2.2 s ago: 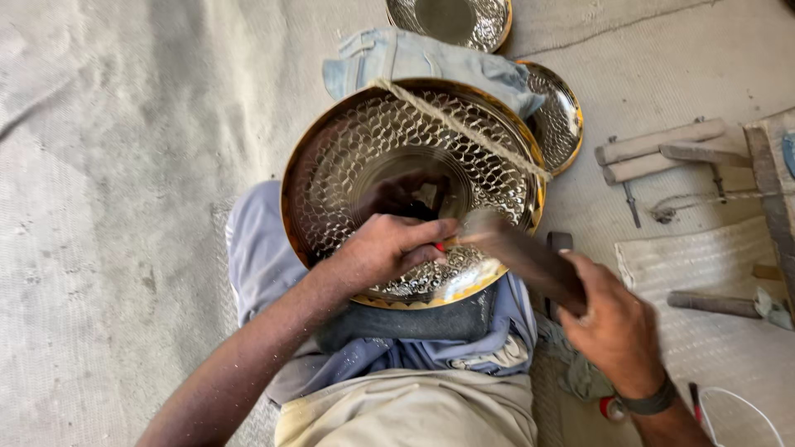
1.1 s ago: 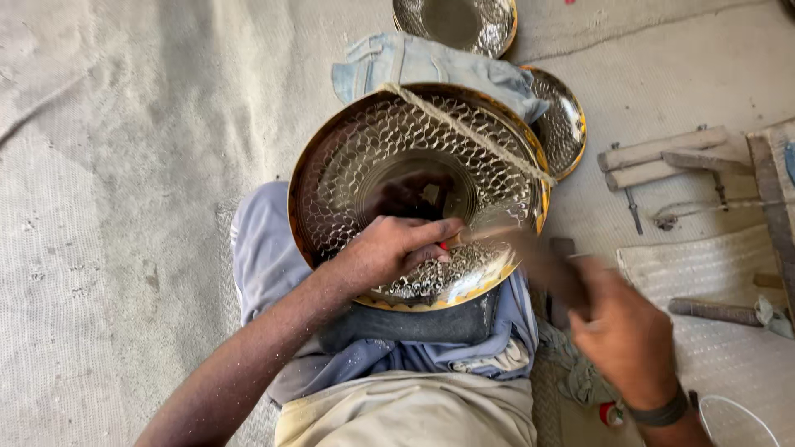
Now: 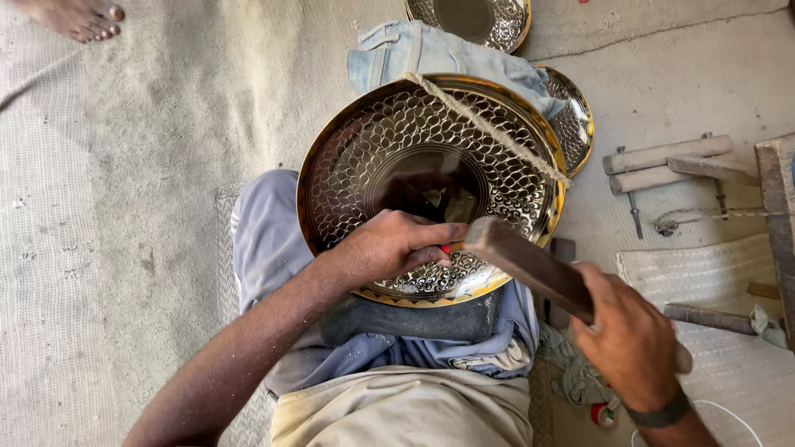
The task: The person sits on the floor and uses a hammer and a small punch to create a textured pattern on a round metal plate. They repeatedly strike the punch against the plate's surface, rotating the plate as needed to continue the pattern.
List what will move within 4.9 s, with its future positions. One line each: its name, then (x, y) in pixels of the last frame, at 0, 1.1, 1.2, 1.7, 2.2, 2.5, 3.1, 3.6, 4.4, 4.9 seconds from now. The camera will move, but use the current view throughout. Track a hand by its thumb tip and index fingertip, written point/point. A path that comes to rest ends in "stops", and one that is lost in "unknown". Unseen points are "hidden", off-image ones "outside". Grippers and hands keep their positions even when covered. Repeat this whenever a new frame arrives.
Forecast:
wooden block mallet: (547, 276) (559, 272) (571, 266) (539, 268) (626, 264) (605, 257) (593, 274) (586, 252) (521, 232) (544, 238)
small punch with red band: (450, 247) (446, 246) (447, 252) (446, 250) (439, 248) (439, 251) (440, 253) (400, 239) (408, 247) (406, 251)
left hand: (445, 266)/(470, 230) (438, 266)/(460, 232) (438, 269)/(458, 234) (437, 262)/(460, 229) (430, 268)/(449, 232) (430, 268)/(451, 234) (430, 268)/(455, 235) (414, 253)/(412, 225) (410, 264)/(408, 230) (408, 267)/(406, 230)
right hand: (576, 316)/(583, 267) (558, 307)/(584, 259) (558, 306)/(581, 260) (562, 319)/(576, 270) (560, 306)/(587, 267) (557, 304)/(576, 259) (566, 302)/(595, 260) (545, 305)/(569, 269) (545, 286)/(550, 219) (558, 290)/(572, 226)

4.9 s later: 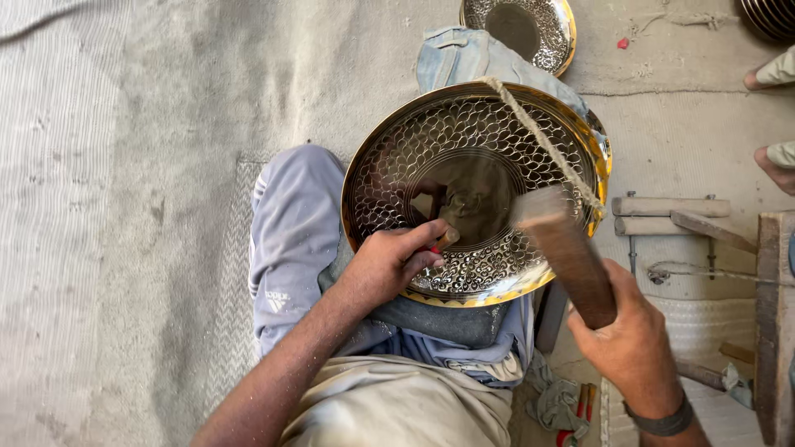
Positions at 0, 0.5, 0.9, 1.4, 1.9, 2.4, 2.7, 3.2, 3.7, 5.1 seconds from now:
wooden block mallet: (570, 258) (565, 249) (564, 223) (528, 256) (524, 249) (521, 253) (546, 235) (529, 251) (525, 239) (608, 386)
small punch with red band: (441, 242) (408, 243) (413, 250) (412, 250) (417, 249) (416, 250) (418, 249) (417, 250) (423, 239) (492, 291)
left hand: (439, 258)/(446, 222) (425, 251)/(416, 228) (424, 264)/(412, 238) (423, 262)/(413, 234) (427, 259)/(417, 229) (420, 256)/(413, 237) (426, 257)/(418, 235) (434, 255)/(423, 230) (431, 254)/(424, 226) (474, 297)/(517, 293)
right hand: (571, 308)/(602, 252) (551, 305)/(584, 248) (539, 281)/(555, 242) (580, 294)/(546, 223) (582, 284)/(549, 219) (570, 298)/(556, 232) (551, 293)/(576, 225) (593, 282)/(558, 220) (582, 293)/(572, 217) (538, 367)/(580, 365)

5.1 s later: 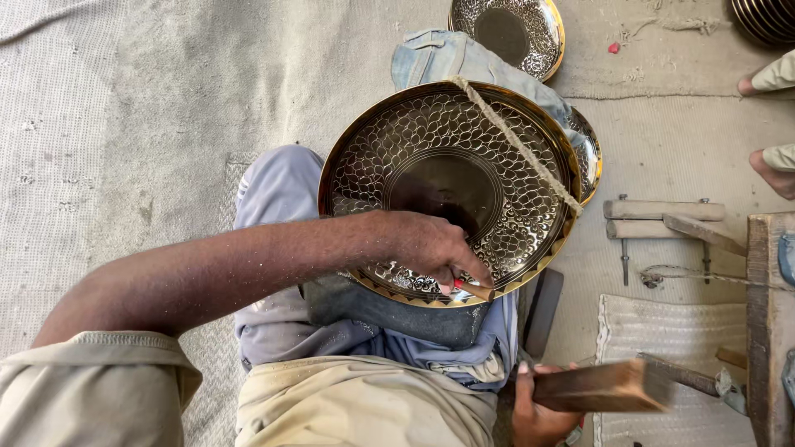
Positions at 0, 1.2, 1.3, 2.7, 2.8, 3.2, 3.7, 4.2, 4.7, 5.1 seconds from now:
wooden block mallet: (596, 389) (540, 343) (521, 340) (550, 292) (575, 297) (536, 295) (653, 328) (625, 269) (564, 281) (570, 275)
small punch with red band: (471, 288) (469, 295) (467, 294) (453, 253) (453, 252) (453, 253) (449, 258) (443, 255) stops
left hand: (453, 295)/(496, 290) (450, 303)/(495, 295) (449, 304)/(494, 295) (442, 268)/(466, 239) (441, 266)/(467, 238) (438, 267)/(468, 240) (436, 267)/(460, 240) (439, 273)/(452, 237) stops
right hand: (526, 371)/(568, 368) (517, 367)/(552, 353) (507, 373)/(538, 352) (569, 336)/(588, 292) (561, 332)/(593, 286) (561, 333)/(574, 289) (565, 336)/(589, 313) (563, 310)/(589, 272) (558, 319)/(587, 269) (559, 321)/(584, 273)

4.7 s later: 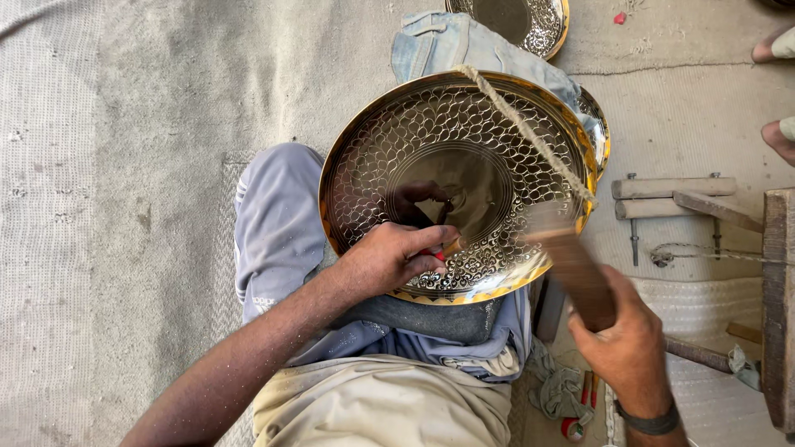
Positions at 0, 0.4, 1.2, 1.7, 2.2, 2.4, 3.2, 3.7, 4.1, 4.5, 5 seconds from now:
wooden block mallet: (575, 271) (582, 264) (607, 215) (528, 318) (542, 320) (559, 323) (631, 325) (613, 318) (602, 332) (509, 288) (645, 307)
small punch with red band: (447, 251) (446, 251) (415, 236) (465, 267) (464, 278) (467, 281) (461, 273) (486, 290) (550, 339) (454, 265) (452, 260)
left hand: (443, 271)/(457, 232) (443, 270)/(457, 232) (425, 248)/(426, 213) (448, 283)/(483, 255) (452, 292)/(482, 267) (452, 296)/(485, 270) (450, 287)/(479, 259) (475, 304)/(499, 279) (530, 353)/(563, 329) (440, 279)/(466, 254) (443, 274)/(465, 243)
right hand: (570, 309)/(600, 258) (571, 312)/(597, 263) (544, 252)/(587, 230) (524, 357)/(557, 324) (515, 353)/(541, 329) (523, 357)/(553, 325) (549, 341)/(589, 319) (560, 330)/(582, 303) (556, 300)/(579, 278) (532, 335)/(557, 299) (557, 328)/(583, 313)

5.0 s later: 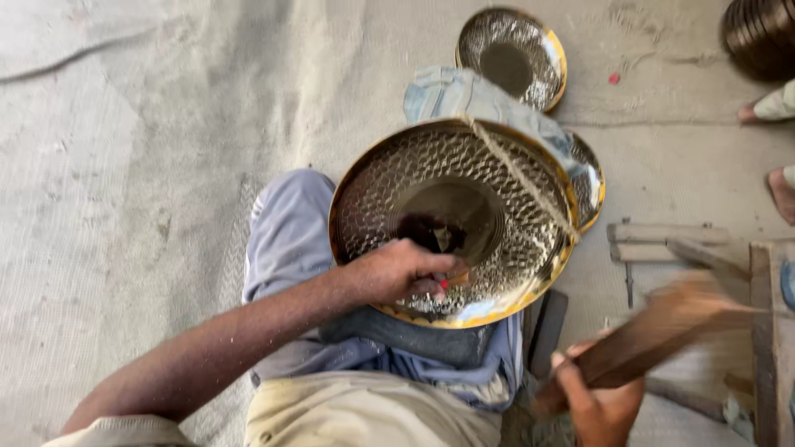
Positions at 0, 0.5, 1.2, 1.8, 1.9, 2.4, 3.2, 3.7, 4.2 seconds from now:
large round patterned metal plate: (453, 222) (453, 222) (453, 222) (453, 222) (453, 222) (453, 222) (453, 222) (445, 224) (436, 236)
wooden block mallet: (640, 341) (537, 322) (588, 322) (573, 321) (607, 336) (584, 338) (639, 326) (652, 236) (623, 379)
small punch with red band: (451, 281) (451, 283) (459, 287) (459, 283) (460, 285) (463, 289) (469, 283) (471, 269) (493, 301)
left hand: (442, 294)/(465, 265) (443, 300)/(469, 270) (448, 297)/(476, 276) (445, 296)/(479, 272) (445, 299)/(480, 275) (448, 303)/(485, 281) (454, 302)/(489, 277) (466, 294)/(494, 260) (474, 311)/(521, 298)
right hand: (553, 358)/(578, 344) (533, 359)/(560, 326) (542, 343)/(570, 311) (543, 360)/(573, 331) (545, 361)/(580, 334) (547, 364)/(574, 330) (566, 350)/(604, 318) (558, 282)/(624, 254) (546, 373)/(589, 359)

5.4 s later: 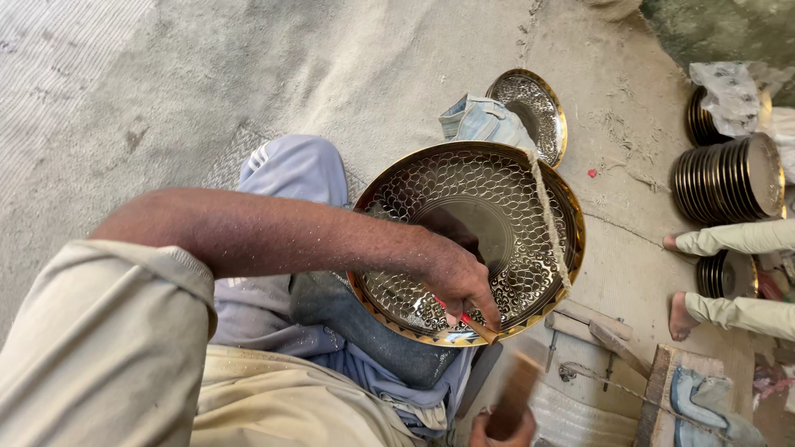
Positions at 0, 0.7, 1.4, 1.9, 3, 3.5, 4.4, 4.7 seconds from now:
wooden block mallet: (515, 395) (567, 426) (534, 391) (599, 443) (551, 345) (552, 365) (512, 357) (593, 374)
small punch with red band: (476, 327) (486, 318) (484, 323) (491, 313) (460, 284) (458, 286) (456, 273) (457, 280)
left hand: (457, 327)/(501, 333) (468, 323)/(510, 321) (464, 322)/(512, 324) (471, 320)/(518, 315) (447, 297)/(475, 275) (444, 296)/(476, 277) (444, 286)/(473, 262) (442, 292)/(472, 271)
right hand: (479, 414)/(512, 396) (495, 420)/(507, 405) (491, 412)/(532, 397) (518, 413)/(557, 401) (526, 383)/(553, 349) (518, 388)/(552, 357) (485, 390)/(520, 368) (511, 371)/(554, 355)

